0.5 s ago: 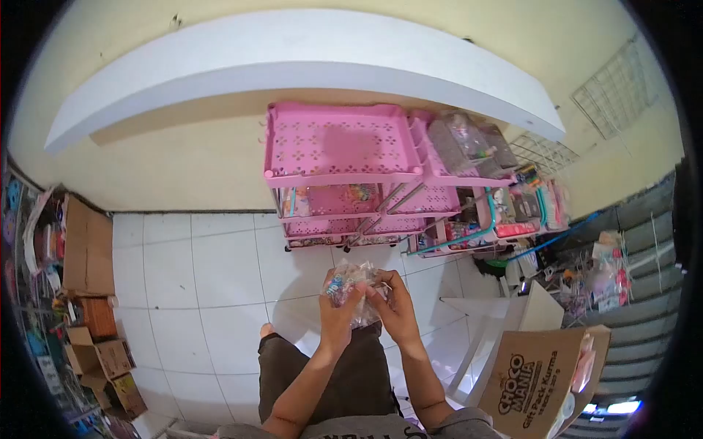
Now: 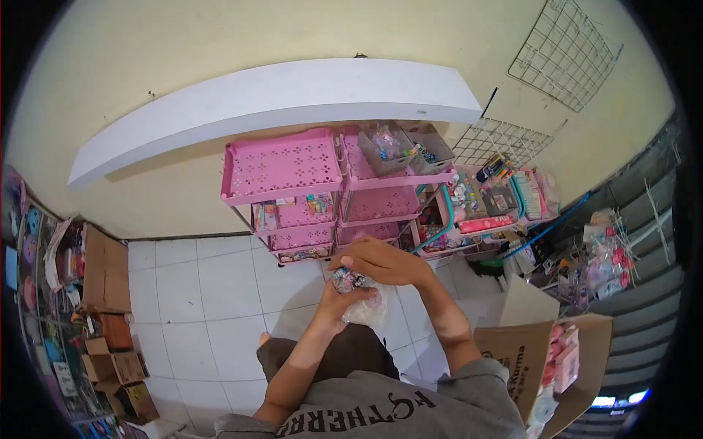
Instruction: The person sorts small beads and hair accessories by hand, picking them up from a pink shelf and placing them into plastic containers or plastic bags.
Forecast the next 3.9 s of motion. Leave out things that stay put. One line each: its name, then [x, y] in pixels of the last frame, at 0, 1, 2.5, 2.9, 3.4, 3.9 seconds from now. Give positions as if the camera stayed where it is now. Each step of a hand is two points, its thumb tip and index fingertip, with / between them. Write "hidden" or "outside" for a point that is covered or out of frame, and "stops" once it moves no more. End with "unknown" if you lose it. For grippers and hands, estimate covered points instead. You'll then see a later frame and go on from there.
clear plastic bag of hair accessories: [358, 295] [403, 200] [382, 147] [380, 148] [388, 147] [390, 147]
left hand: [372, 293]/[368, 273] [398, 195]/[385, 193] [367, 146]/[363, 136] [374, 148]/[373, 138] [382, 159]/[369, 158] [389, 137]/[378, 127]
right hand: [348, 264]/[335, 264] [410, 205]/[408, 193] [398, 147]/[393, 139] [390, 151]/[382, 139] [400, 135]/[399, 128] [404, 144]/[402, 139]

